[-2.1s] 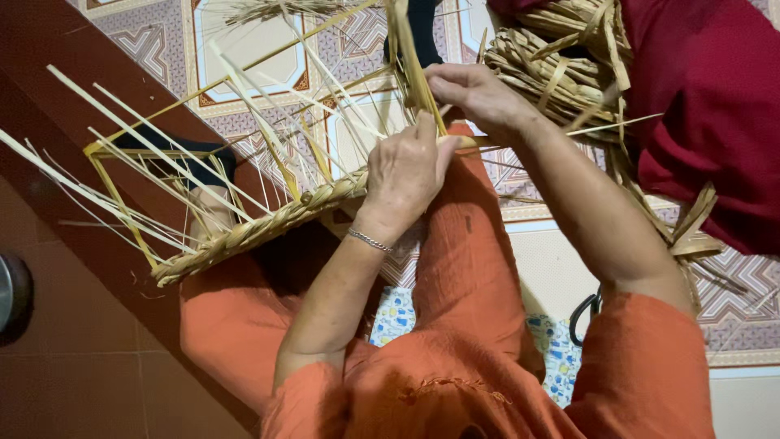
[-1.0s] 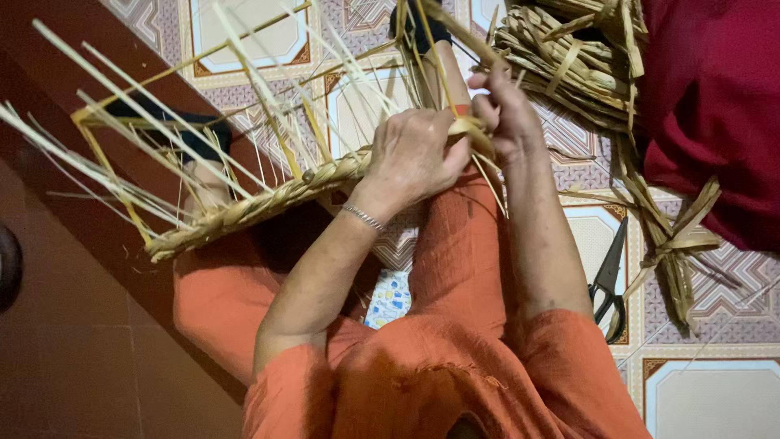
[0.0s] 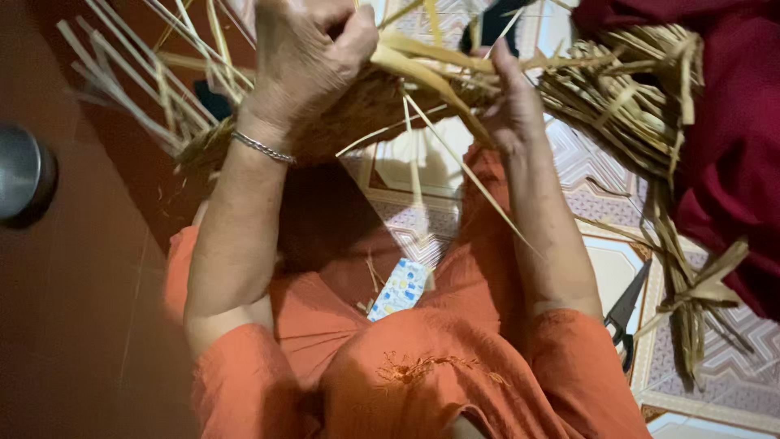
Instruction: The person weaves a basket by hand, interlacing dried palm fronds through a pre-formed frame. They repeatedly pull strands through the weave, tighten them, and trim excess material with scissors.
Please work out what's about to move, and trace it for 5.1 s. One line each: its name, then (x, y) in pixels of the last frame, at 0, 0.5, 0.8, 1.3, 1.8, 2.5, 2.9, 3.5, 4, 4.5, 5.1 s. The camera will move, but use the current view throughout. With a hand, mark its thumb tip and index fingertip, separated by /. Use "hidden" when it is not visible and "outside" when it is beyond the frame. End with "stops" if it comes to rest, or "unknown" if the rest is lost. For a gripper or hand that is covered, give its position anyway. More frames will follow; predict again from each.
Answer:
partly woven basket on frame: (323, 85) (373, 61) (365, 64) (375, 74) (353, 76) (350, 96) (369, 96) (364, 97) (359, 101) (357, 103) (362, 97)
left hand: (350, 13)/(348, 43) (271, 68)/(273, 82) (271, 89)/(239, 63) (285, 107)/(264, 74) (279, 113)/(260, 100) (311, 164)/(322, 139) (322, 164)/(331, 147) (331, 186)/(347, 164) (316, 171)/(326, 166) (300, 175)/(318, 174) (337, 156)/(324, 139)
right hand: (503, 43)/(481, 56) (501, 17)/outside (514, 24)/(494, 3) (518, 34)/(484, 60) (522, 103)/(521, 113) (390, 175)/(380, 139) (342, 237)/(337, 215) (362, 196)/(361, 193) (332, 206)/(307, 191) (358, 195)/(352, 184) (355, 156)/(354, 146)

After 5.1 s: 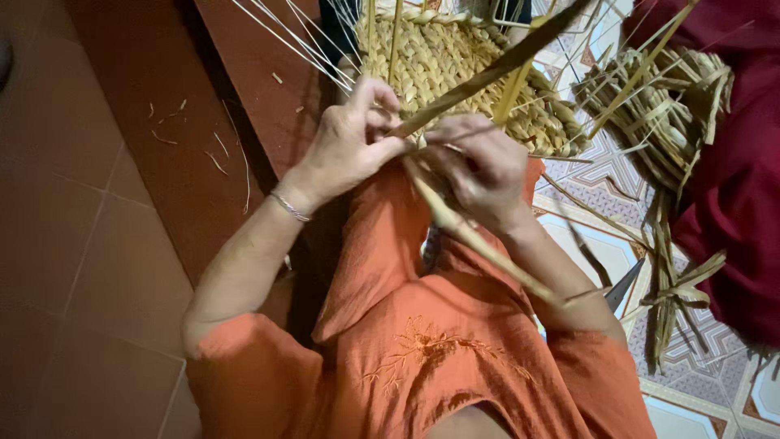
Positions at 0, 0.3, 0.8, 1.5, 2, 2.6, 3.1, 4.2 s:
left hand: (405, 135)/(395, 113) (412, 148)/(410, 134) (416, 142)/(408, 136) (403, 152)/(419, 136) (395, 157)/(412, 154) (395, 174)/(413, 145) (411, 138)/(414, 122) (442, 150)/(434, 140)
right hand: (434, 141)/(436, 131) (414, 142)/(423, 117) (437, 157)/(467, 169) (434, 185)/(430, 170) (444, 159)/(461, 149) (447, 157)/(462, 135) (440, 125)/(442, 111) (462, 138)/(493, 136)

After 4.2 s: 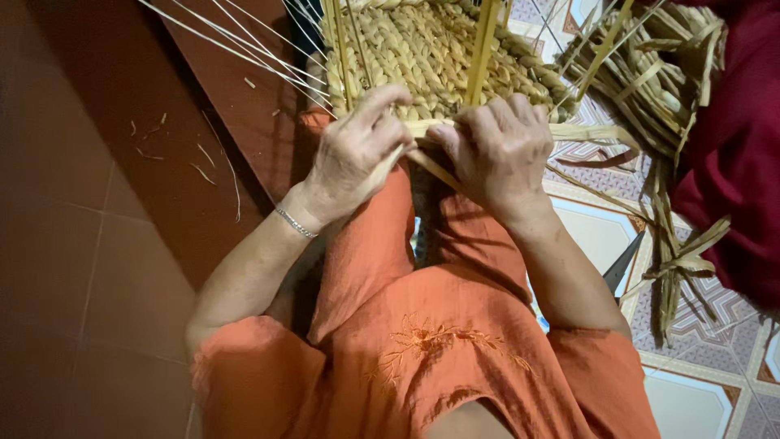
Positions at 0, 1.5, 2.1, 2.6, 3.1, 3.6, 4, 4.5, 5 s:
partly woven basket on frame: (433, 63) (438, 78) (436, 80) (415, 89) (420, 94) (429, 88) (440, 86) (426, 85) (407, 81)
left hand: (415, 145)/(403, 137) (396, 100)/(385, 102) (375, 129)/(368, 109) (453, 217)/(467, 198) (421, 238)/(435, 236) (484, 163)/(505, 142) (480, 121)/(497, 93) (485, 37)/(486, 7) (502, 52)/(512, 19)
right hand: (435, 129)/(466, 124) (466, 180)/(458, 181) (524, 213)/(513, 203) (501, 227)/(500, 213) (509, 208)/(506, 204) (557, 184)/(559, 175) (582, 112)/(588, 100) (536, 55)/(543, 46) (525, 62)/(560, 8)

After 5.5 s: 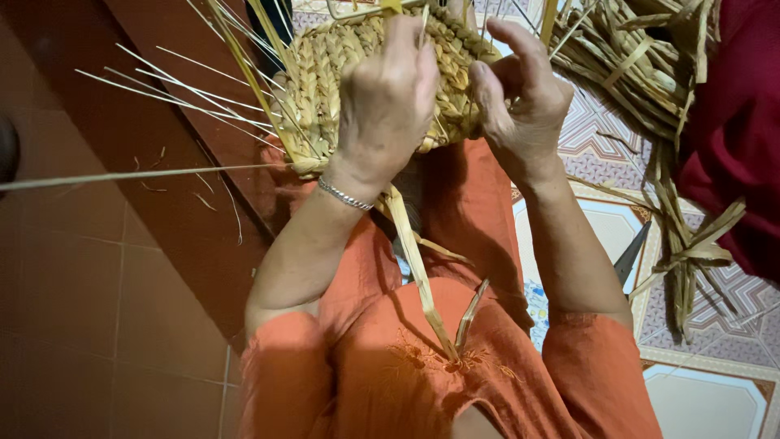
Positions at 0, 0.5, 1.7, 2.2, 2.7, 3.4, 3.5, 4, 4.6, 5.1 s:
partly woven basket on frame: (360, 83) (381, 93) (371, 95) (365, 93) (363, 89) (356, 95) (358, 93) (331, 106) (347, 106) (360, 108)
left hand: (423, 43)/(422, 30) (305, 187)/(296, 182) (283, 161)/(275, 150) (286, 160)/(277, 151) (316, 178)/(290, 150) (312, 171)/(291, 146) (311, 172)/(290, 147) (308, 169)/(288, 147) (312, 172)/(290, 148) (320, 179)/(303, 155)
right hand: (477, 56)/(495, 17) (487, 146)/(481, 143) (379, 160)/(375, 157) (377, 177)/(372, 177) (392, 171)/(387, 164) (413, 175)/(405, 171) (410, 176)/(403, 178) (416, 196)/(417, 179) (437, 190)/(429, 198) (470, 215)/(475, 214)

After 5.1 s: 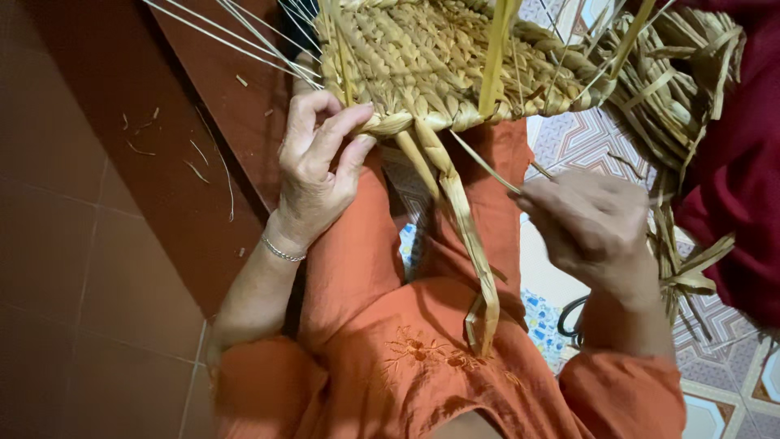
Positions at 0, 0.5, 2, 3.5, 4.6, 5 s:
partly woven basket on frame: (445, 63) (420, 64) (447, 70) (442, 48) (472, 55) (499, 42)
left hand: (369, 139)/(364, 108) (378, 139)/(373, 109) (410, 144)/(431, 120) (432, 103)/(429, 100) (417, 82)/(424, 75) (430, 65)/(433, 77)
right hand: (529, 195)/(531, 195) (491, 53)/(501, 32) (421, 215)/(441, 194) (489, 99)/(493, 93) (557, 139)/(558, 141) (623, 120)/(642, 103)

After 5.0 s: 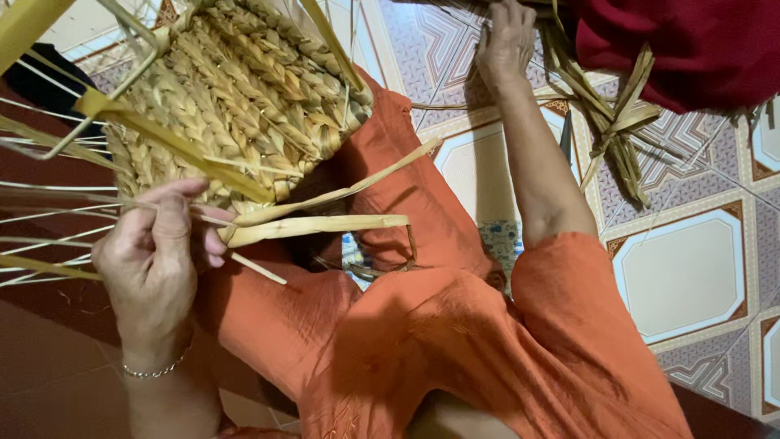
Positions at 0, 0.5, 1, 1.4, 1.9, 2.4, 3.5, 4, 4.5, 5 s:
partly woven basket on frame: (238, 110) (241, 101) (244, 97) (261, 86) (273, 82) (269, 86) (206, 152) (204, 153) (207, 138) (180, 157)
small tied bundle of dried fronds: (613, 126) (613, 126) (613, 126) (613, 126) (628, 127) (566, 139) (427, 128) (412, 121) (413, 118) hidden
left hand: (175, 196)/(201, 191) (183, 188)/(206, 200) (187, 185)/(208, 192) (181, 176)/(201, 179) (187, 168)/(203, 170) (187, 168)/(209, 167) (242, 248)/(232, 241) (234, 214)/(228, 220) (236, 177)/(138, 147) (227, 237)/(224, 202)
right hand: (481, 24)/outside (483, 10)/(490, 4) outside (512, 26)/(529, 15) (635, 166)/(653, 162) (572, 187)/(581, 179) (268, 200)/(291, 187) (263, 208)/(276, 203) (316, 216)/(311, 194) (366, 143)/(343, 129)

